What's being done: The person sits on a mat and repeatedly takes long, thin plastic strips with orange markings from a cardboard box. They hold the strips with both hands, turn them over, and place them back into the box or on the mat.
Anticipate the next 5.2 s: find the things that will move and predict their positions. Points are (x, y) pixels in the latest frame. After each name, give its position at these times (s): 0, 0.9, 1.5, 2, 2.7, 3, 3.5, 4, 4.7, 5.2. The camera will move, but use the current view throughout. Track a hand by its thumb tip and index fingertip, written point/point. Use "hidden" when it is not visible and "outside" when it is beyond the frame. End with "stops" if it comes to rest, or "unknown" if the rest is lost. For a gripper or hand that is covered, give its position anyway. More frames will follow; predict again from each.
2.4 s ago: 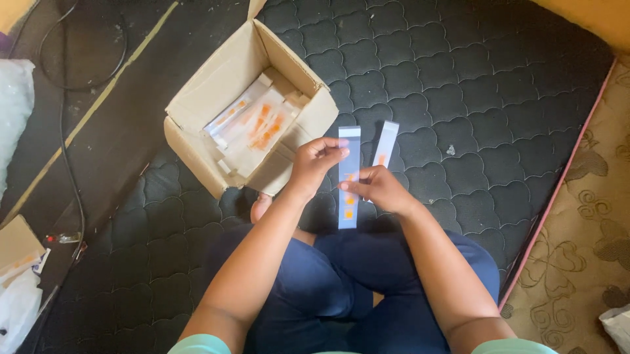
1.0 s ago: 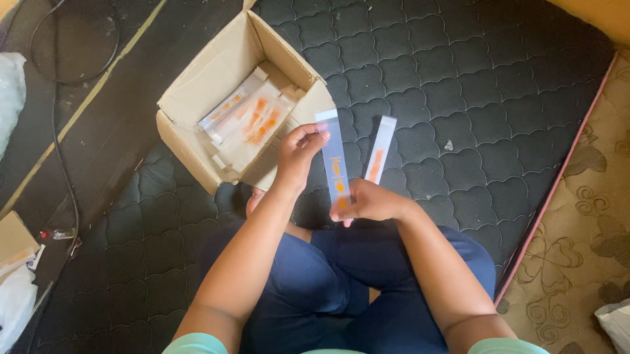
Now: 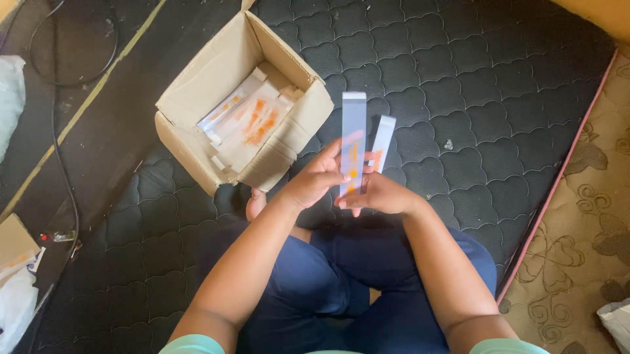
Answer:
translucent plastic strip with orange markings: (352, 148) (353, 152) (344, 149) (340, 156) (334, 161) (331, 163) stops
left hand: (352, 180)/(362, 135) (355, 171)/(366, 137) (345, 158)/(357, 134) (339, 149)/(352, 130) (330, 140)/(345, 128) (326, 137)/(341, 125) (323, 135)/(335, 123) (323, 134)/(334, 123) (322, 133)/(334, 123) (319, 130)/(330, 121)
right hand: (344, 209)/(337, 199) (342, 203)/(336, 196) (336, 210)/(331, 203) (335, 216)/(328, 209) (332, 221)/(326, 215) (331, 221)/(325, 215) (332, 223)/(324, 216) (330, 222)/(325, 216) (329, 222)/(325, 214) (331, 218)/(330, 211)

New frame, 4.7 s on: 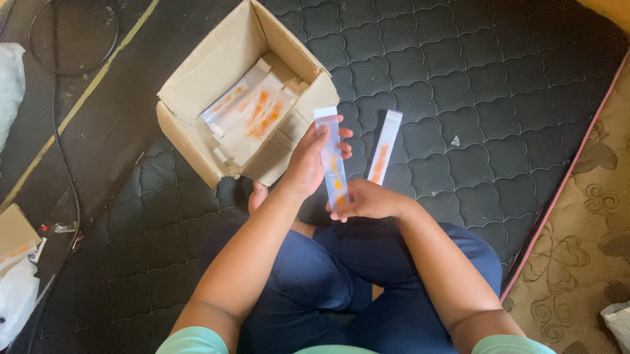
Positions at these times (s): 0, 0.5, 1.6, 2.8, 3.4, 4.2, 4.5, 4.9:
translucent plastic strip with orange markings: (333, 160) (331, 158) (357, 131) (363, 134) (374, 152) (375, 145) (370, 141) (366, 139)
left hand: (327, 127)/(340, 117) (323, 124)/(335, 115) (313, 133)/(312, 124) (321, 138)/(318, 129) (339, 151)/(339, 144) (330, 146)/(330, 138) (325, 143)/(325, 135) (321, 142)/(321, 132)
right hand: (333, 218)/(328, 210) (334, 214)/(333, 207) (404, 136)/(413, 135) (375, 147)/(375, 143) (347, 156)/(347, 140) (371, 146)/(371, 131) (395, 140)/(396, 128) (408, 136)/(405, 126)

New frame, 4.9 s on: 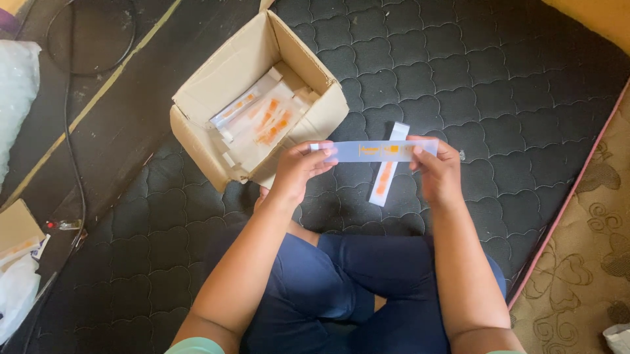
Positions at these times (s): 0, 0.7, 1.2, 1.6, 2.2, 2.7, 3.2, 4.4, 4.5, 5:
translucent plastic strip with orange markings: (374, 150) (370, 150) (370, 149) (366, 147) (345, 158) (338, 161) (354, 153) (362, 147) (362, 148) (367, 161)
left hand: (330, 151)/(330, 142) (327, 149)/(326, 141) (328, 146)/(326, 138) (346, 147)/(347, 131) (368, 157)/(375, 144) (370, 160)/(378, 153) (356, 151)/(364, 152) (322, 137)/(316, 136) (316, 137)/(311, 136) (316, 151)/(309, 145)
right hand: (415, 149)/(412, 139) (416, 151)/(414, 138) (416, 151)/(413, 140) (414, 151)/(412, 139) (390, 159)/(387, 148) (381, 162)/(379, 150) (399, 155)/(397, 145) (405, 157)/(403, 145) (406, 158)/(404, 146) (410, 172)/(408, 164)

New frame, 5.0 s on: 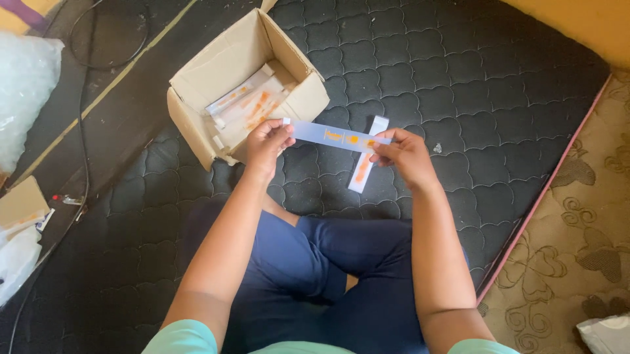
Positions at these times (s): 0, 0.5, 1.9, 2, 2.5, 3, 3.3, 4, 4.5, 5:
translucent plastic strip with orange markings: (337, 137) (339, 143) (330, 144) (329, 144) (326, 148) (318, 152) (315, 154) (316, 148) (322, 129) (331, 127)
left hand: (291, 126)/(286, 122) (292, 135)/(287, 127) (300, 111)/(295, 99) (298, 108)/(294, 96) (308, 109)/(303, 94) (311, 110)/(305, 97) (307, 110)/(301, 95) (303, 106)/(296, 93) (280, 110)/(277, 94) (282, 117)/(285, 109)
right hand: (374, 147)/(373, 140) (376, 156)/(376, 150) (354, 181)/(351, 183) (352, 181)/(349, 184) (338, 194)/(339, 198) (323, 201)/(327, 205) (318, 202)/(318, 206) (330, 194)/(328, 197) (364, 153)/(364, 149) (384, 135)/(387, 130)

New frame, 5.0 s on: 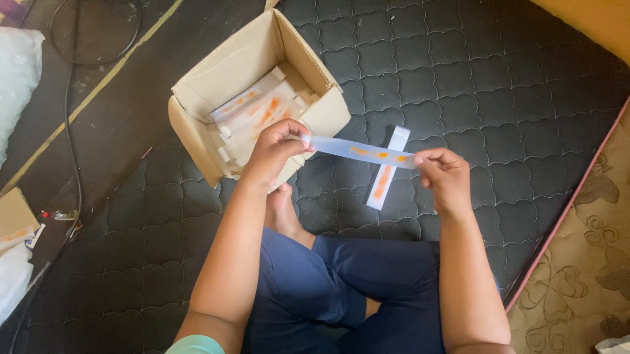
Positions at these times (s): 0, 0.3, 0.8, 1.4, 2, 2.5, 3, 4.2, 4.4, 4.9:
translucent plastic strip with orange markings: (358, 151) (365, 149) (366, 156) (372, 156) (389, 175) (388, 174) (379, 166) (360, 153) (360, 150) (348, 150)
left hand: (306, 143)/(309, 133) (307, 145)/(306, 142) (313, 152)/(317, 143) (318, 154)/(321, 142) (342, 170)/(344, 157) (339, 174)/(343, 158) (324, 164)/(332, 149) (309, 148)/(313, 135) (311, 141)/(310, 127) (363, 157)/(366, 134)
right hand: (415, 159)/(418, 154) (428, 163)/(427, 160) (409, 170)/(423, 147) (415, 167)/(399, 143) (367, 175)/(363, 156) (366, 171)/(363, 158) (385, 167)/(381, 155) (410, 158)/(407, 149) (410, 158)/(407, 148) (402, 161)/(400, 150)

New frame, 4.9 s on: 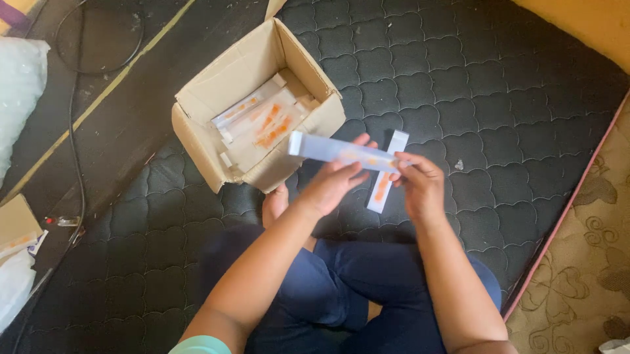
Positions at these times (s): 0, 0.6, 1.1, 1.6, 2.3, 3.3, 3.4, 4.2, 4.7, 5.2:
translucent plastic strip with orange markings: (348, 153) (331, 164) (342, 159) (372, 153) (374, 151) (349, 153) (352, 154) (361, 182) (359, 201) (352, 195)
left hand: (362, 160)/(365, 137) (366, 159)/(384, 155) (350, 150)/(370, 148) (326, 139)/(342, 138) (329, 148)/(329, 149) (336, 127)/(331, 133) (341, 125)/(338, 129) (357, 152)/(365, 141) (356, 166)/(366, 153) (348, 156)/(356, 143)
right hand: (401, 164)/(399, 153) (380, 171)/(379, 161) (397, 166)/(395, 156) (424, 161)/(424, 149) (426, 158)/(424, 147) (370, 208)/(364, 186) (368, 208)/(363, 190) (358, 187)/(353, 187) (356, 193)/(355, 206) (350, 224)/(347, 229)

